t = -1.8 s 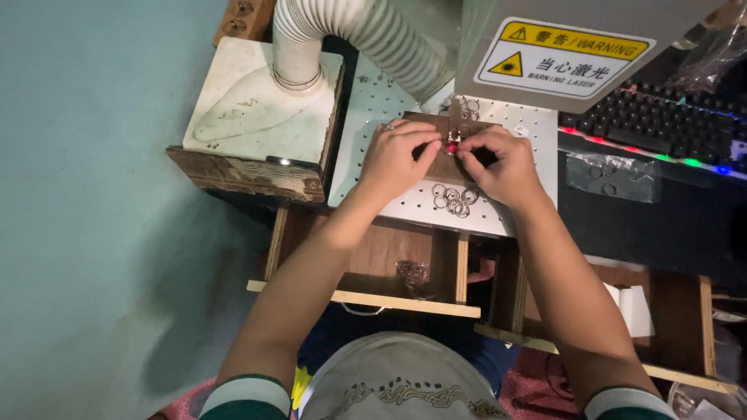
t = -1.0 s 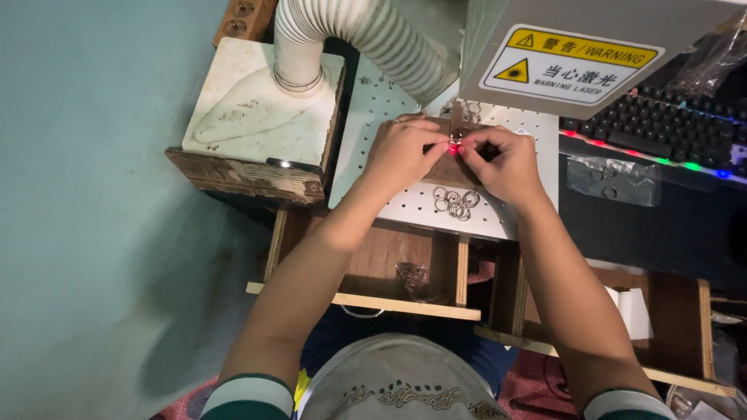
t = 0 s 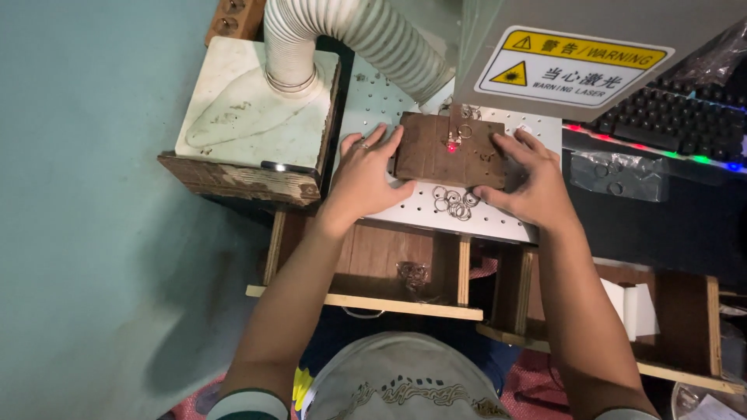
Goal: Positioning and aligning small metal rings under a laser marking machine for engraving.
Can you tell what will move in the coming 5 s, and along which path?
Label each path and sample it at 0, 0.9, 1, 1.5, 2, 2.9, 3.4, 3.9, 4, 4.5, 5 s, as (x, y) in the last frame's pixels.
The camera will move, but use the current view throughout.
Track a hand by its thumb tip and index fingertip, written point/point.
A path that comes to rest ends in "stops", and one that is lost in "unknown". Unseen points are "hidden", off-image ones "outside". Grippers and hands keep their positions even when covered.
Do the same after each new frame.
small metal ring: (453, 145) (453, 145) (453, 145) (453, 145) (453, 145) (472, 124) hidden hidden hidden hidden hidden
small metal ring: hidden hidden hidden hidden hidden (438, 195) (428, 180) (454, 155) (456, 155) (452, 149) (452, 147)
left hand: (416, 186)/(400, 128) (416, 185)/(400, 130) (415, 186)/(400, 129) (416, 186)/(399, 127) (415, 187)/(399, 127) (434, 194)/(428, 203) (427, 182)/(427, 184) (449, 154)/(452, 156) (455, 154)/(456, 155) (438, 154)/(437, 142) (438, 153)/(439, 139)
right hand: (478, 195)/(499, 141) (478, 197)/(499, 138) (477, 196)/(500, 138) (483, 191)/(506, 136) (495, 161)/(509, 124) (481, 133)/(482, 122) (487, 140)/(489, 134) (457, 169)/(452, 165) (458, 170)/(455, 167) (459, 154)/(461, 154) (467, 150)/(463, 145)

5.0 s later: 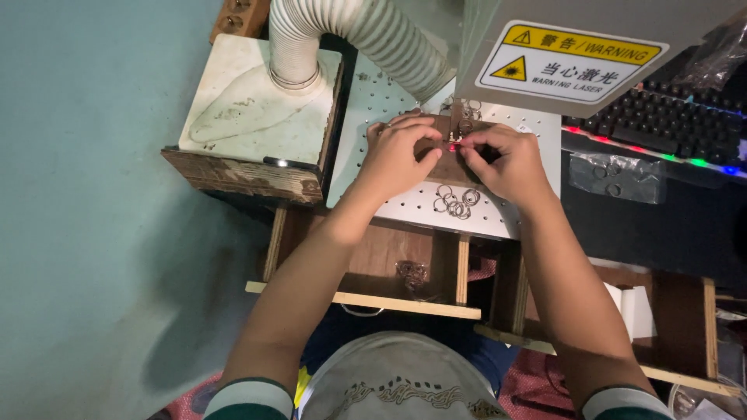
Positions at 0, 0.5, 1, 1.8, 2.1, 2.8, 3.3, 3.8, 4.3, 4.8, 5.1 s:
small metal ring: (452, 146) (454, 144) (454, 143) (453, 144) (453, 144) (453, 144) (453, 144) (453, 144) (453, 144) (463, 115) hidden
left hand: (438, 151)/(439, 138) (441, 145)/(443, 140) (443, 146)/(445, 142) (422, 183)/(399, 126) (420, 183)/(400, 127) (422, 185)/(400, 128) (422, 186)/(399, 129) (423, 185)/(399, 125) (425, 186)/(398, 127) (432, 205)/(430, 203) (439, 210)/(432, 214)
right hand: (467, 148)/(463, 143) (465, 146)/(461, 140) (466, 144)/(465, 138) (471, 195)/(491, 133) (471, 196)/(492, 133) (472, 198)/(491, 134) (474, 200)/(495, 135) (473, 198)/(493, 137) (473, 151)/(481, 122) (471, 121)/(468, 117) (486, 127)/(488, 121)

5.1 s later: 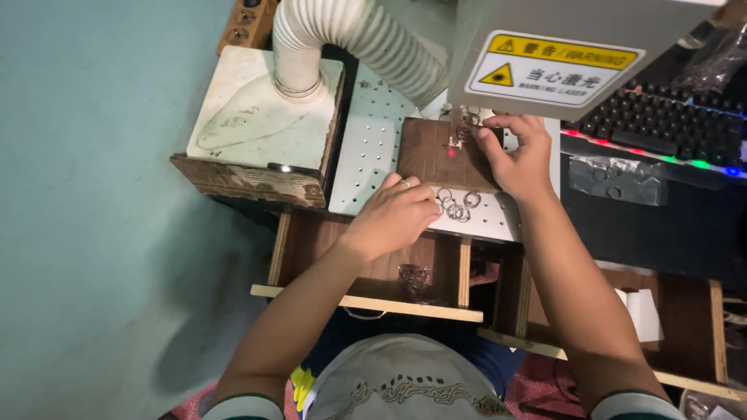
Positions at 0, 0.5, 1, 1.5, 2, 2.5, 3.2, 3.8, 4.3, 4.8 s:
small metal ring: (440, 207) (442, 164) (450, 159) (452, 149) stops
left hand: (439, 214)/(432, 218) (429, 162)/(437, 161) (442, 155)/(452, 155) (441, 153)/(442, 144) (445, 152)/(446, 144) (446, 151)/(448, 145) (428, 196)/(402, 133) (425, 192)/(402, 132) (425, 192)/(402, 133) (430, 174)/(414, 129)
right hand: (485, 132)/(487, 126) (450, 167)/(454, 161) (451, 165)/(450, 159) (466, 160)/(457, 150) (467, 152)/(464, 145) (466, 150)/(462, 145) (476, 198)/(496, 144) (455, 160)/(452, 140) (456, 158)/(457, 145) (458, 159)/(465, 151)

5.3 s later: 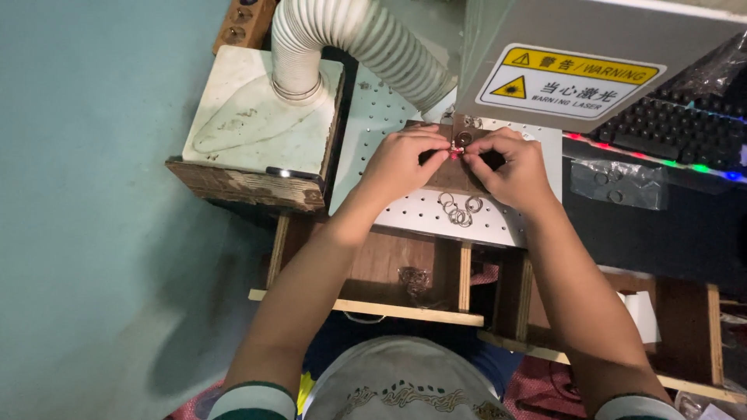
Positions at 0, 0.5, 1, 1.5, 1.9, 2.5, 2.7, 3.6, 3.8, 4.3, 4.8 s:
small metal ring: (455, 152) (456, 153) (455, 153) (455, 151) (455, 151) (455, 151) (455, 151) (455, 151) (455, 151) (455, 151) (464, 127)
left hand: (444, 154)/(449, 146) (448, 152)/(451, 148) (451, 151)/(451, 153) (426, 182)/(406, 128) (425, 196)/(402, 137) (424, 197)/(404, 138) (425, 197)/(403, 138) (426, 197)/(402, 137) (425, 197)/(401, 137) (425, 197)/(401, 134) (430, 193)/(426, 189)
right hand: (471, 157)/(469, 153) (468, 156)/(466, 151) (468, 155)/(464, 151) (475, 206)/(505, 137) (477, 202)/(493, 145) (478, 202)/(494, 145) (476, 203)/(493, 147) (477, 205)/(495, 147) (477, 206)/(496, 144) (474, 161)/(481, 133) (472, 134)/(469, 128)

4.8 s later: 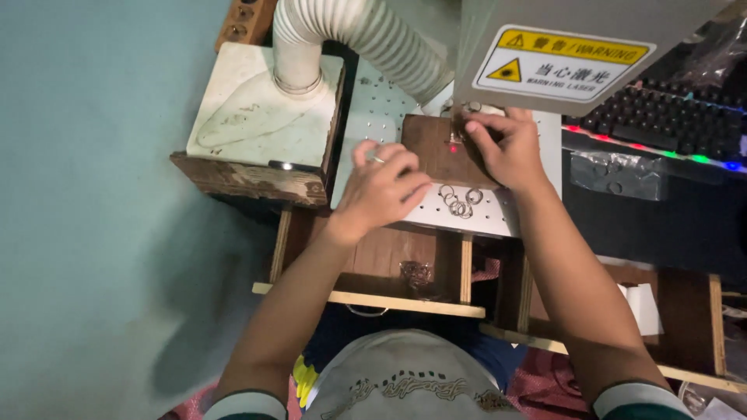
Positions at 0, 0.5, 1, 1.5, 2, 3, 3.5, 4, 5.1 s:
small metal ring: hidden (451, 196) (452, 156) (461, 153) (454, 147) stops
left hand: (430, 185)/(426, 182) (449, 196)/(441, 201) (442, 154)/(447, 153) (458, 158)/(464, 156) (446, 149)/(448, 144) (447, 145)/(449, 145) (425, 180)/(401, 124) (425, 186)/(404, 132) (424, 186)/(403, 133)
right hand: (471, 127)/(468, 121) (495, 127)/(491, 124) (464, 169)/(474, 149) (465, 156)/(466, 156) (469, 153)/(463, 150) (465, 146)/(463, 141) (480, 193)/(506, 125) (481, 196)/(494, 132) (480, 196)/(494, 134)

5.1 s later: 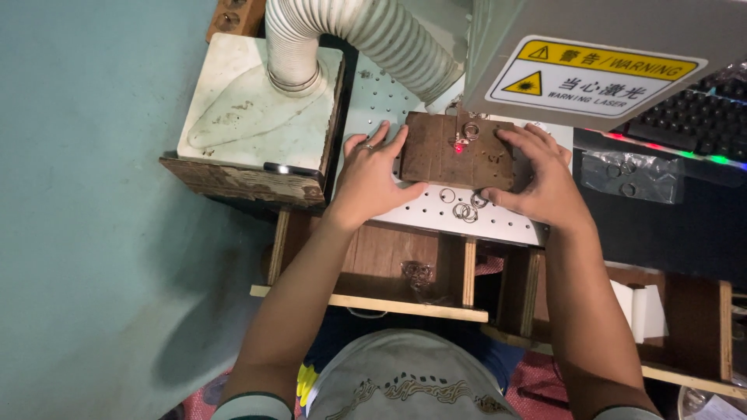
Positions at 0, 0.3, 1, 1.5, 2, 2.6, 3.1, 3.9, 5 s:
small metal ring: (447, 195) (447, 195) (447, 195) (446, 195) (461, 172) (463, 144) stops
left hand: (427, 188)/(406, 131) (428, 190)/(404, 127) (430, 183)/(429, 174) (439, 201)/(438, 208) (446, 173)/(455, 168) (455, 148)/(458, 138) (447, 150)/(452, 145) (450, 144)/(452, 141) (433, 189)/(405, 122)
right hand: (486, 200)/(501, 133) (491, 200)/(507, 131) (465, 146)/(468, 141) (496, 127)/(498, 118) (462, 178)/(470, 170) (475, 143)/(472, 141) (477, 153)/(467, 145) (473, 145)/(468, 141) (484, 199)/(500, 133)

